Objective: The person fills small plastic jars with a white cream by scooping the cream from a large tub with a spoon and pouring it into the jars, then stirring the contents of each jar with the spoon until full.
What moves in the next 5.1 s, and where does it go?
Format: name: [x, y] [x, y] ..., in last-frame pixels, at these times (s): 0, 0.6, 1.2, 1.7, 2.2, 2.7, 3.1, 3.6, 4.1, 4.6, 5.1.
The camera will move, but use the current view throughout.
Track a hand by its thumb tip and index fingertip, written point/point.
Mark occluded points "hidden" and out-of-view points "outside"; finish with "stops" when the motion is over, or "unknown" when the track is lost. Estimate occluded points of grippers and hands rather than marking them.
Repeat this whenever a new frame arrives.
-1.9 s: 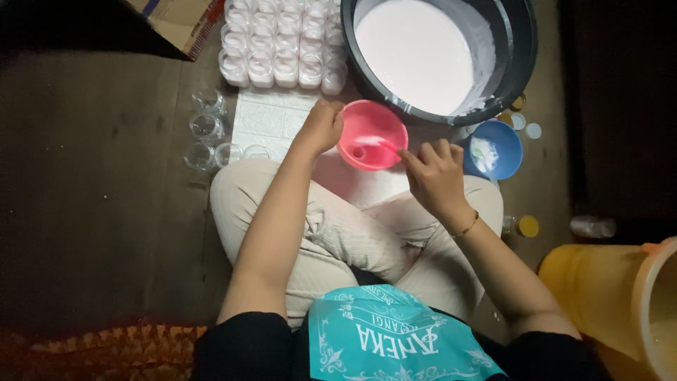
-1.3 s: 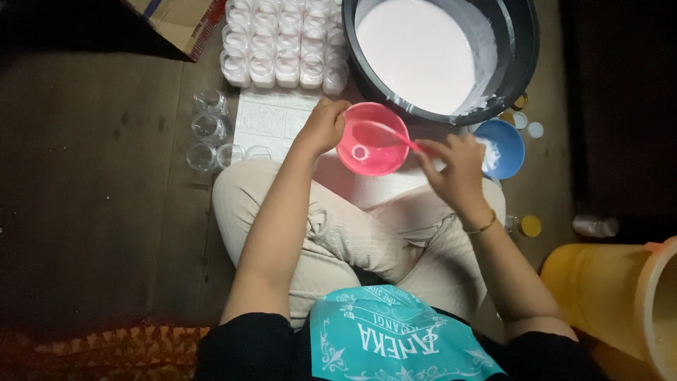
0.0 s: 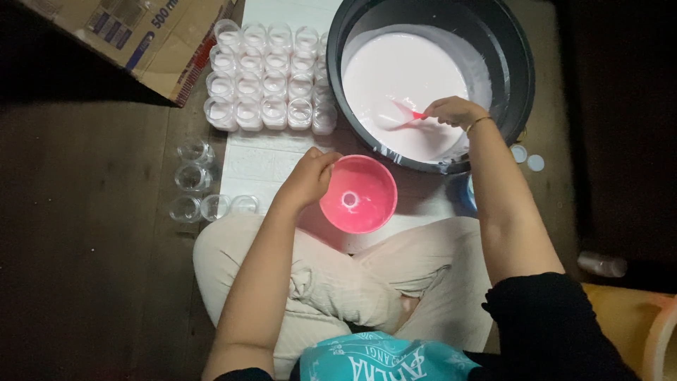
pink plastic spoon: [409, 112] [409, 109] [410, 109] [428, 100] [399, 178] [397, 174] [401, 190] [416, 204] [383, 201] [379, 199] [378, 190]
right hand: [428, 114]/[426, 116] [424, 109]/[425, 113] [427, 108]/[426, 108] [454, 99]/[446, 104] [422, 176]/[419, 173] [424, 183]/[427, 181] [437, 217]/[434, 204] [455, 245]/[454, 218] [413, 221]/[408, 214] [406, 217]/[402, 212] [404, 209]/[401, 204]

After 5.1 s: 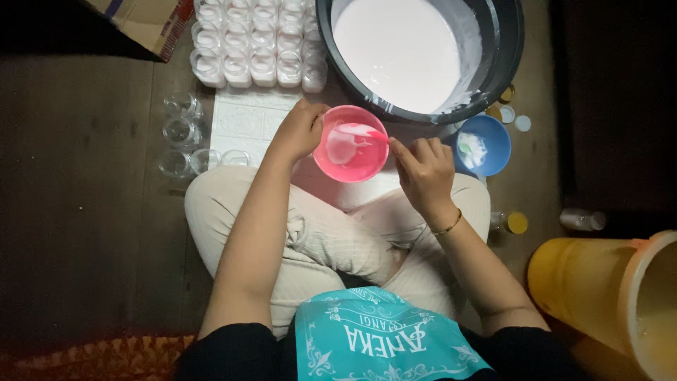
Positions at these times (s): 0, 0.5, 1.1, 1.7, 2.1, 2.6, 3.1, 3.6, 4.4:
pink plastic spoon: [368, 132] [365, 130] [358, 118] [352, 145] [356, 131] [356, 147] [361, 125] [361, 121] [351, 140]
right hand: [394, 151]/[391, 146] [389, 153]/[384, 142] [385, 136]/[376, 128] [373, 151]/[371, 151] [382, 154]/[376, 144] [371, 157]/[380, 158] [389, 157]/[378, 138] [388, 149]/[379, 135] [381, 156]/[366, 149]

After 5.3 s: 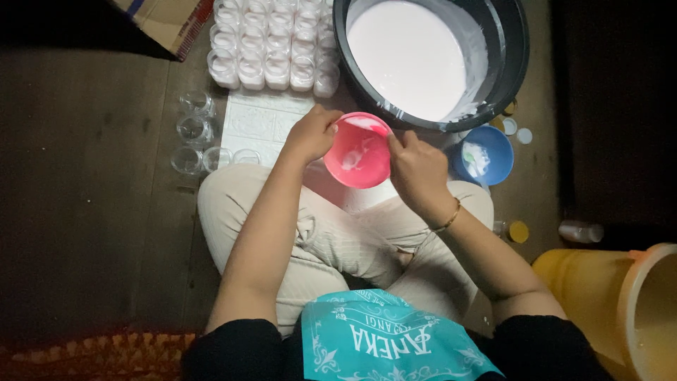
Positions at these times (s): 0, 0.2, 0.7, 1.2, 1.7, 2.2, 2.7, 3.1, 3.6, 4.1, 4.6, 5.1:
pink plastic spoon: [372, 127] [365, 154] [367, 150] [371, 152] [366, 155] [366, 154] [364, 138] [363, 153] [376, 133] [375, 141] [367, 156] [367, 159]
right hand: [393, 151]/[391, 142] [388, 174]/[381, 167] [390, 171]/[384, 163] [394, 173]/[387, 167] [394, 176]/[383, 166] [393, 173]/[383, 166] [395, 161]/[382, 151] [392, 166]/[380, 160] [401, 162]/[388, 146] [397, 168]/[389, 157] [392, 178]/[381, 167] [393, 180]/[384, 172]

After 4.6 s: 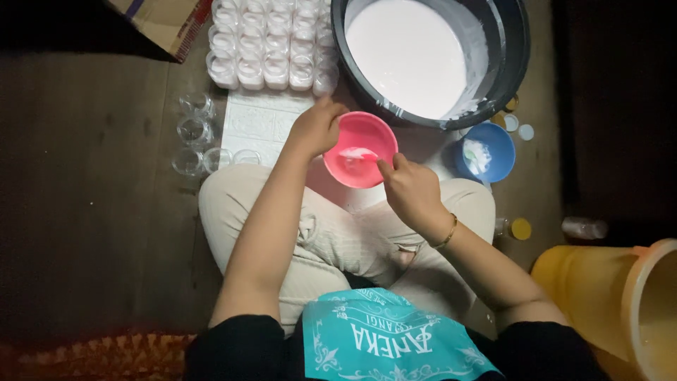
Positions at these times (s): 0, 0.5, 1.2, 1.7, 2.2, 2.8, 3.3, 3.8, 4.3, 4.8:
pink plastic spoon: [366, 156] [366, 158] [369, 132] [363, 135] [374, 142] [366, 156] [365, 157] [377, 130] [374, 134] [369, 157]
left hand: [337, 120]/[347, 114] [332, 134]/[343, 120] [331, 132]/[344, 120] [330, 132]/[340, 120] [339, 123]/[342, 116] [333, 136]/[345, 120] [333, 133]/[343, 120] [334, 134]/[344, 119] [334, 138]/[345, 123] [343, 117]/[351, 103]
right hand: [392, 177]/[380, 166] [392, 179]/[384, 171] [397, 160]/[387, 146] [389, 155]/[381, 148] [400, 167]/[392, 154] [394, 181]/[381, 169] [391, 177]/[381, 170] [401, 161]/[394, 146] [399, 164]/[390, 150] [396, 182]/[387, 169]

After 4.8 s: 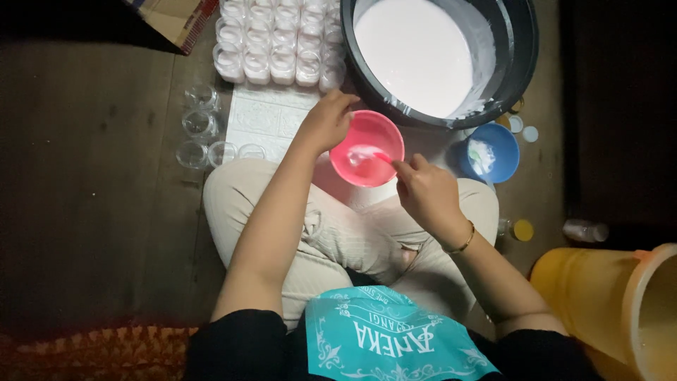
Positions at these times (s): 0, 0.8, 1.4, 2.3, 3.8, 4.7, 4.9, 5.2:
pink plastic spoon: [376, 155] [387, 130] [375, 160] [380, 134] [376, 152] [374, 157] [381, 134] [373, 157]
left hand: [350, 115]/[358, 100] [342, 130]/[354, 117] [340, 131]/[349, 117] [346, 123]/[353, 115] [341, 132]/[351, 119] [342, 130]/[353, 116] [343, 132]/[354, 118] [341, 131]/[347, 114]
right hand: [402, 181]/[393, 167] [410, 170]/[400, 150] [399, 182]/[390, 175] [406, 166]/[395, 146] [401, 174]/[391, 164] [400, 179]/[391, 170] [406, 169]/[395, 150] [400, 181]/[388, 171]

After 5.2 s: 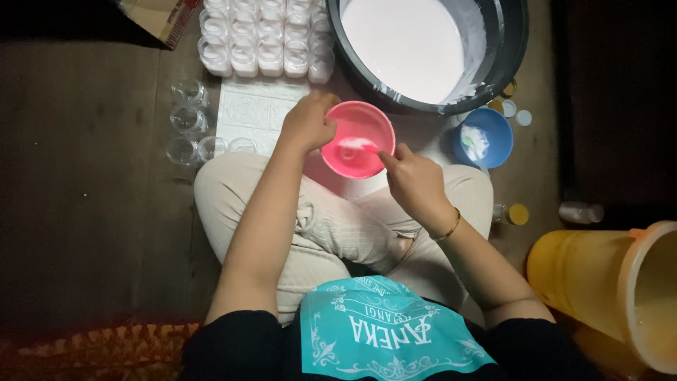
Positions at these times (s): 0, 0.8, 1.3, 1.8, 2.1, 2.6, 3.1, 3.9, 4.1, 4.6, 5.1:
pink plastic spoon: [364, 146] [368, 135] [364, 131] [366, 148] [377, 123] [372, 125] [378, 122] [364, 150] [373, 122] [374, 122] [370, 129]
right hand: [392, 169]/[380, 159] [394, 163]/[381, 147] [395, 155]/[380, 145] [398, 167]/[383, 159] [406, 156]/[393, 138] [397, 159]/[387, 141] [402, 156]/[394, 140] [387, 174]/[377, 162] [396, 154]/[387, 138] [395, 153]/[388, 137] [391, 153]/[382, 139]

